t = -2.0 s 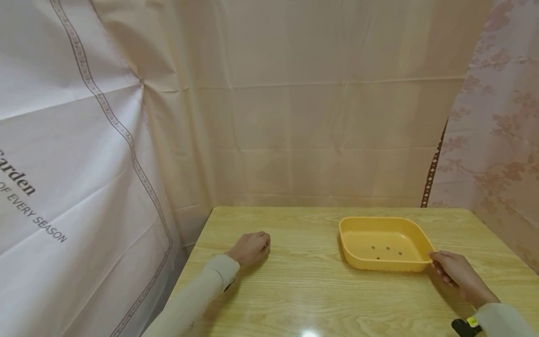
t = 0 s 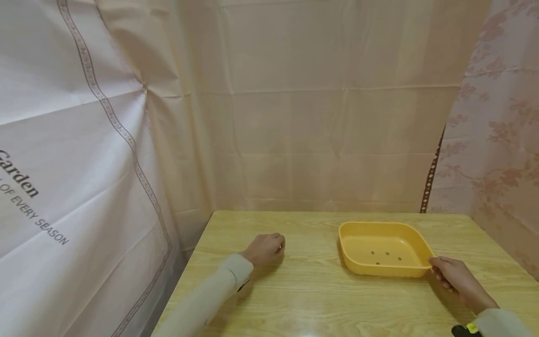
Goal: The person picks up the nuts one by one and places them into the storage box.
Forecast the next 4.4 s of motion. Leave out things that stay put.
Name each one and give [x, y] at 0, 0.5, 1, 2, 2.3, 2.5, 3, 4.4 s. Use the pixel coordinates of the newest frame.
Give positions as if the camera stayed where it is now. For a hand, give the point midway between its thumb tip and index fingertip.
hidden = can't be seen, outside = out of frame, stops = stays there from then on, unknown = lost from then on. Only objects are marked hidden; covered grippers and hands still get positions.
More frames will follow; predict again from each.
small metal nut: [281, 246] [286, 246] [292, 245] [300, 244] [303, 244] [304, 243] [309, 244] [324, 244]
left hand: [284, 248] [289, 247] [294, 247] [303, 246] [306, 246] [308, 246] [313, 247] [329, 245]

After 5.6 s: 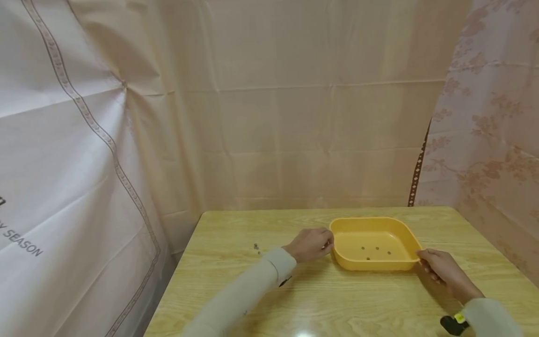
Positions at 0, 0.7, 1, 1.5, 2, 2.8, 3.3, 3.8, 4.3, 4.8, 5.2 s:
left hand: [333, 245] [340, 248] [339, 250] [337, 249] [317, 247] [283, 247] [266, 247] [254, 245] [256, 248] [258, 249] [259, 251]

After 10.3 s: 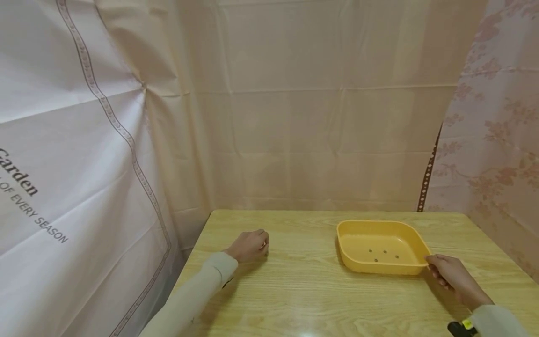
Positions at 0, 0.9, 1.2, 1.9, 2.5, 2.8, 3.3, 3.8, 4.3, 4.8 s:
small metal nut: [265, 243] [275, 243] [278, 243] [289, 242] [294, 243] [297, 243] [305, 243] [313, 243] [319, 243] [327, 243]
left hand: [268, 245] [279, 244] [282, 243] [292, 244] [298, 244] [302, 245] [309, 245] [317, 245] [323, 244] [331, 245]

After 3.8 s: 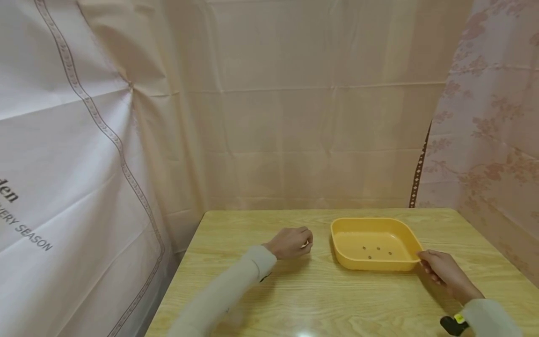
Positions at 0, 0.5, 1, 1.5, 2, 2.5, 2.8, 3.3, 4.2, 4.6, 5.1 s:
small metal nut: [307, 242] [313, 242] [321, 241] [327, 242] [332, 243] [335, 245] [337, 245] [371, 255] stops
left hand: [312, 244] [317, 243] [325, 243] [331, 244] [335, 247] [338, 247] [338, 249] [331, 249] [288, 252] [272, 257] [264, 259]

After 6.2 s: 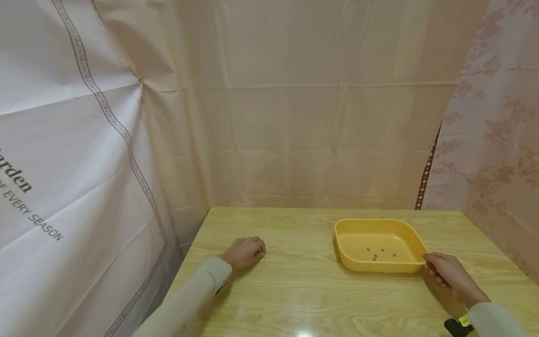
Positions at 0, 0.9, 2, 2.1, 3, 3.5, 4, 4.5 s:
small metal nut: [264, 250] [264, 249] hidden hidden [266, 247] [272, 246] [279, 244] [286, 242]
left hand: [266, 254] [267, 252] [266, 252] [266, 252] [269, 249] [275, 248] [282, 246] [289, 245]

